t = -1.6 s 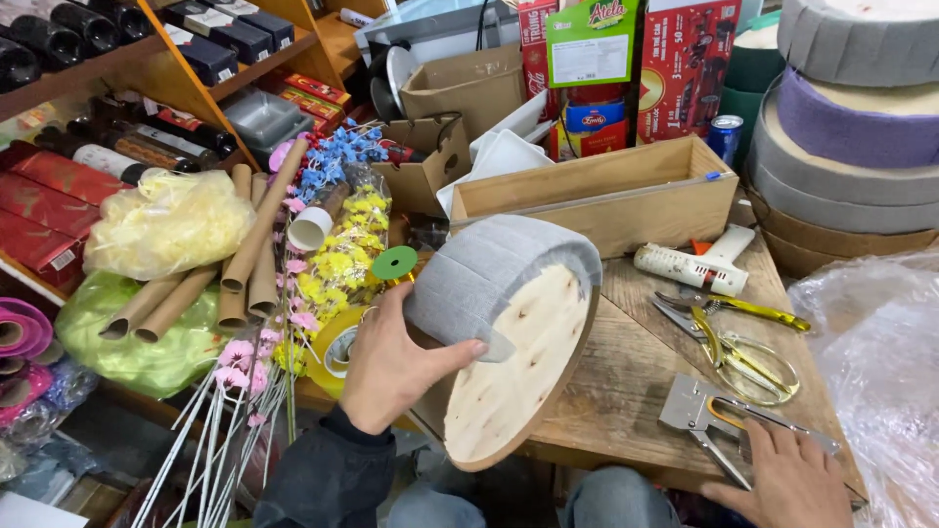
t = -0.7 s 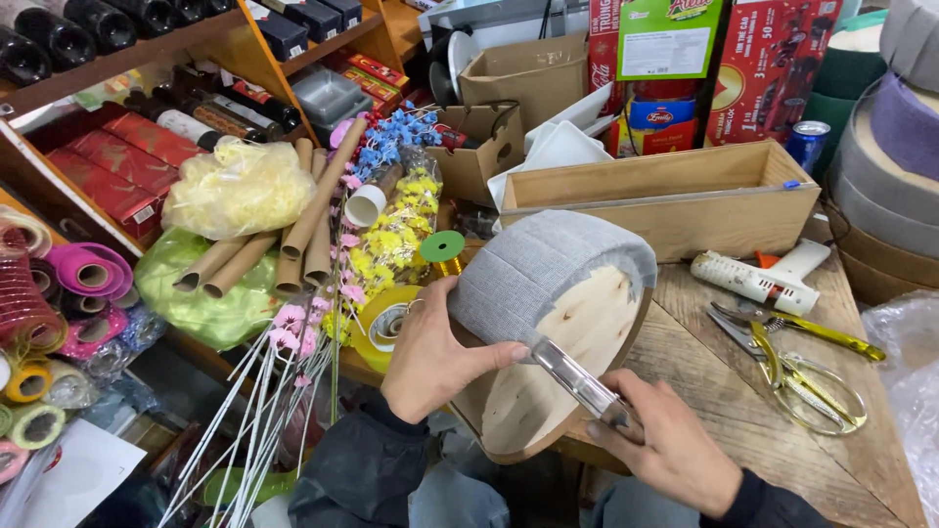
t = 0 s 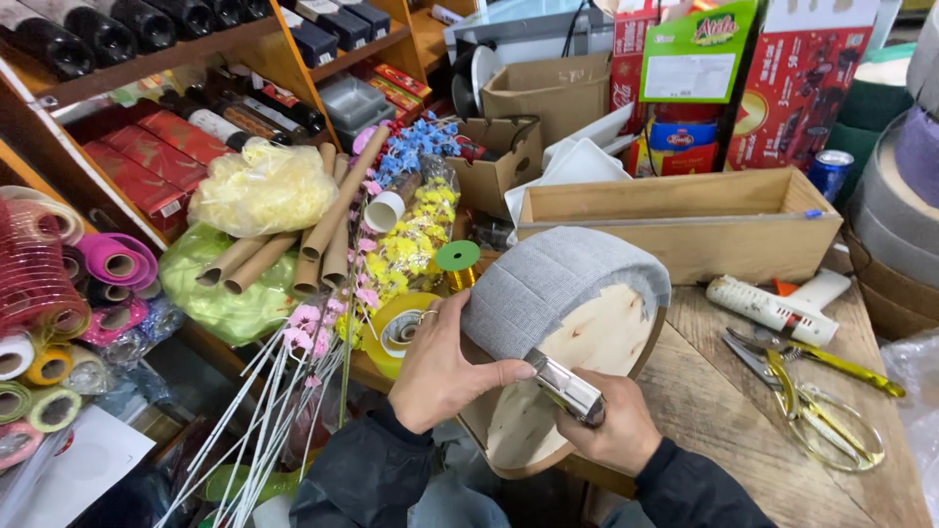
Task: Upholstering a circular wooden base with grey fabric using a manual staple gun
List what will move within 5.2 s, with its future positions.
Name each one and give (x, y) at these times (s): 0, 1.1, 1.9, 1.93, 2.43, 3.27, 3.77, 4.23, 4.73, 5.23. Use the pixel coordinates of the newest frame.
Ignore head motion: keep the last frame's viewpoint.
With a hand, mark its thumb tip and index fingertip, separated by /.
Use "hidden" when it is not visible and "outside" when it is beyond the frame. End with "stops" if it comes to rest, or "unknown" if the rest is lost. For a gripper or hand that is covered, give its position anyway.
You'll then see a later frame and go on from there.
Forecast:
round wooden base with pleated grey fabric rim: (565, 345) (653, 346) (608, 348) (608, 348) (605, 345) (607, 340) (591, 352) (623, 397) (565, 425) (596, 353)
silver manual staple gun: (565, 387) (932, 471) (689, 411) (685, 407) (662, 393) (669, 395) (834, 459) (815, 507) stops
left hand: (532, 366)/(469, 287) (677, 310)/(695, 315) (597, 346)/(632, 309) (595, 345)/(632, 310) (575, 339)/(628, 307) (562, 346)/(624, 303) (493, 336)/(543, 307) (500, 416)/(505, 379) (405, 343)/(452, 336) (502, 347)/(493, 360)
right hand: (562, 409)/(574, 406) (910, 477)/(903, 477) (699, 473)/(709, 413) (695, 466)/(708, 409) (663, 440)/(683, 396) (645, 439)/(674, 406) (792, 484)/(848, 460) (694, 410)/(721, 389) (677, 522)/(639, 482) (729, 400)/(738, 373)

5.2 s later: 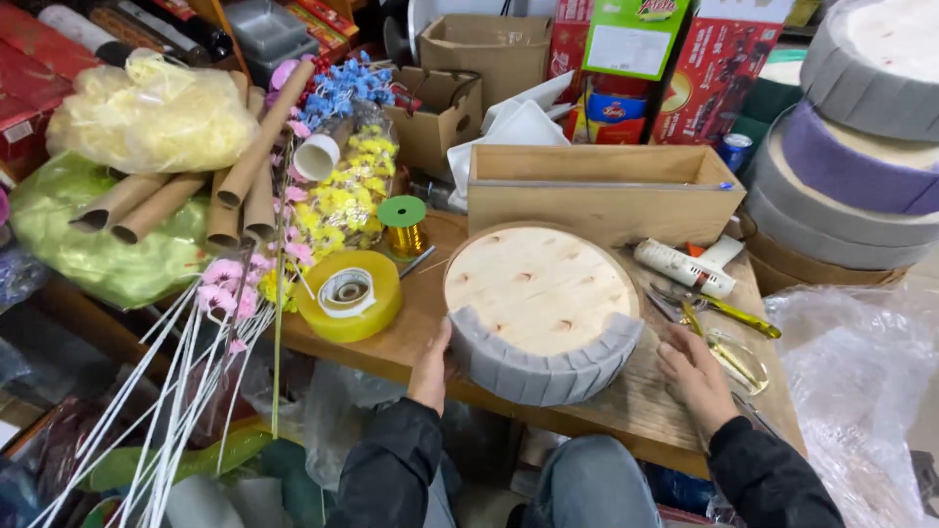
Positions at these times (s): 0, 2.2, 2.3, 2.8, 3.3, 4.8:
long strip of grey mesh fabric: hidden outside outside (588, 387) (528, 446) (544, 328)
left hand: (459, 305)/(442, 321) outside outside (482, 522)/(482, 448) (485, 441)/(481, 412) (497, 270)/(488, 254)
right hand: (659, 348)/(664, 325) (557, 486)/(558, 463) (524, 511)/(509, 477) (628, 420)/(661, 340) (568, 411)/(575, 384) (624, 251)/(633, 249)

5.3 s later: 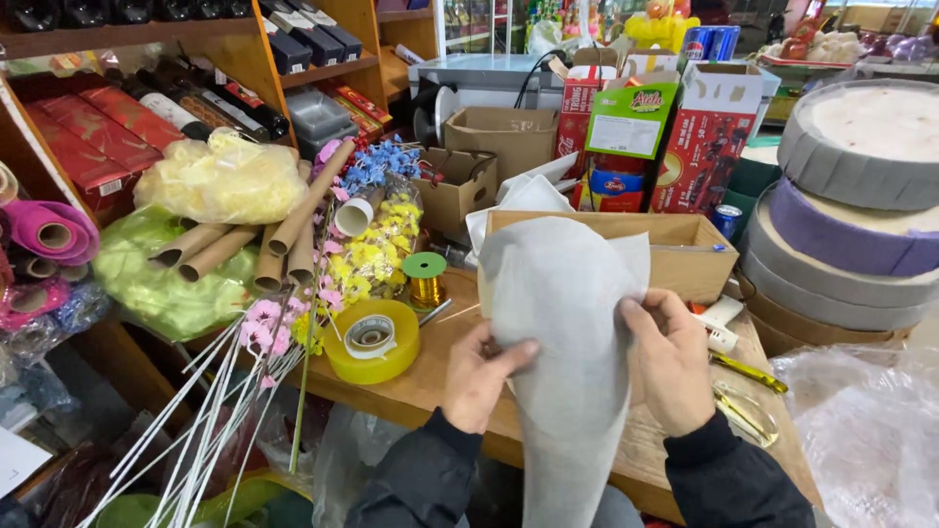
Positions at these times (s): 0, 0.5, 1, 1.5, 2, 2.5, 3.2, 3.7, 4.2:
round wooden base with pleated grey fabric rim: (560, 315) (560, 315) (560, 315) (560, 315) (560, 315) (560, 315) (550, 330) (540, 330) (506, 324)
long strip of grey mesh fabric: (569, 367) (574, 385) (566, 418) (558, 448) (574, 349) (560, 352) (560, 405) (551, 407) (525, 396)
left hand: (533, 350)/(518, 335) (512, 379)/(505, 321) (505, 394)/(494, 348) (500, 408)/(495, 397) (527, 285)/(517, 286) (513, 284)/(502, 286) (507, 345)/(500, 351) (498, 344)/(490, 338) (460, 334)/(454, 328)
right hand: (631, 309)/(629, 306) (670, 359)/(665, 336) (641, 391)/(638, 339) (640, 400)/(635, 383) (617, 261)/(615, 258) (598, 275)/(607, 275) (611, 351)/(616, 349) (602, 351)/(604, 347) (581, 349)/(586, 356)

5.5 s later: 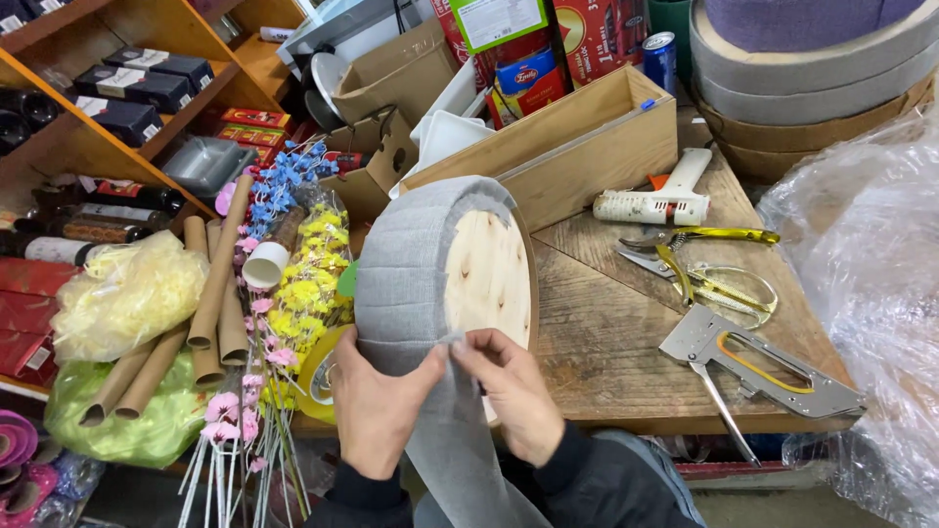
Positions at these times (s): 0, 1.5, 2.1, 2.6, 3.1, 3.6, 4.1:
round wooden base with pleated grey fabric rim: (448, 301) (454, 296) (455, 292) (467, 264) (496, 251) (481, 260) (471, 262)
silver manual staple gun: (756, 370) (475, 352) (472, 343) (765, 301) (685, 286) (582, 266) (496, 266)
long strip of grey mesh fabric: (448, 433) (412, 422) (411, 414) (511, 325) (597, 186) (586, 180) (530, 194)
left hand: (439, 348)/(350, 330) (415, 345)/(343, 304) (415, 348)/(342, 304) (448, 242)/(423, 252) (458, 201)/(453, 206) (432, 237)/(445, 223) (429, 243)/(442, 226)
right hand: (459, 345)/(460, 348) (499, 373)/(493, 340) (490, 348)/(482, 335) (738, 310)/(764, 341) unknown

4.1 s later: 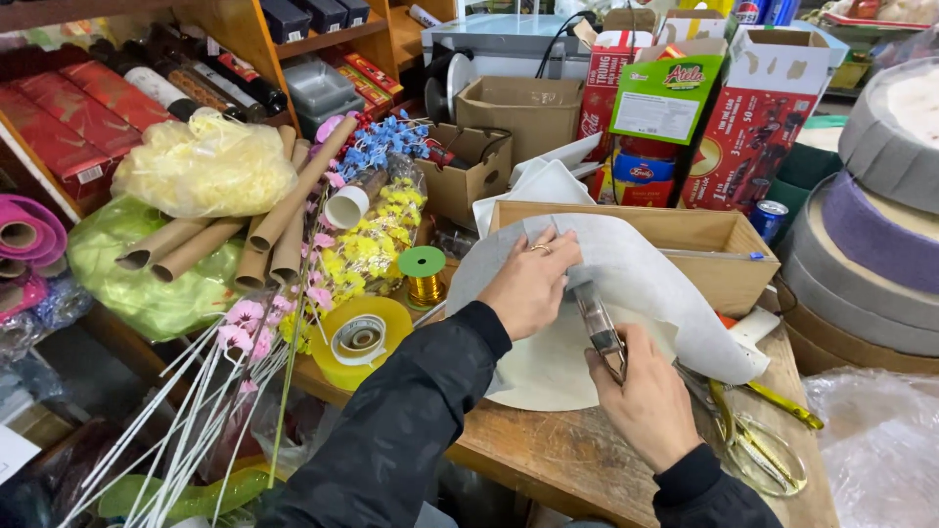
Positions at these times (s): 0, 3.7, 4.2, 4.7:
round wooden base with pleated grey fabric rim: (565, 312) (531, 295) stops
silver manual staple gun: (603, 331) (811, 523) (786, 479) hidden
long strip of grey mesh fabric: (660, 286) (544, 331) stops

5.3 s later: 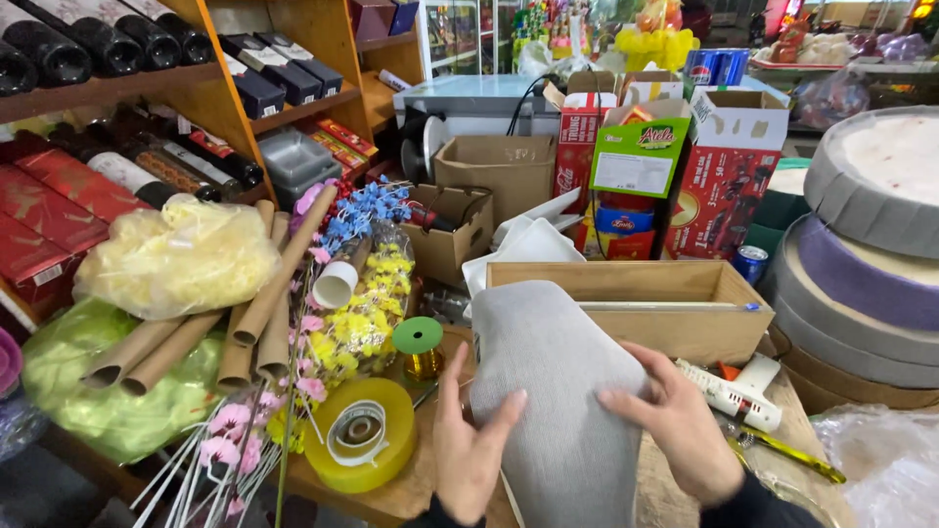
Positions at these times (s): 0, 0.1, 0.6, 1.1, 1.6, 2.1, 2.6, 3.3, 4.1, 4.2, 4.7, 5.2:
round wooden base with pleated grey fabric rim: (555, 393) (560, 408) (581, 442) (604, 443) (598, 440) (593, 434) (605, 437) (605, 437) (611, 446) (618, 444) (635, 443) (656, 424)
long strip of grey mesh fabric: (569, 422) (575, 435) (593, 481) (612, 481) (605, 477) (599, 479) (611, 476) (613, 505) (615, 515) (619, 511) (601, 507) (557, 478)
left hand: (518, 394)/(462, 347) (532, 450)/(474, 377) outside/(522, 453) outside/(551, 481) outside/(555, 465) (565, 516)/(554, 452) (561, 469)/(551, 461) (552, 457)/(531, 464) (547, 448)/(523, 438) (551, 441)/(536, 437) (671, 451)/(545, 389) (621, 410)/(552, 344)
right hand: (599, 396)/(610, 348) (619, 443)/(630, 383) (654, 487)/(648, 435) (673, 525)/(698, 448) outside/(667, 446) (663, 506)/(663, 448) (671, 471)/(668, 448) (675, 455)/(673, 444) (667, 436)/(664, 417) (666, 428)/(667, 411) (649, 424)/(649, 405) outside/(784, 520)

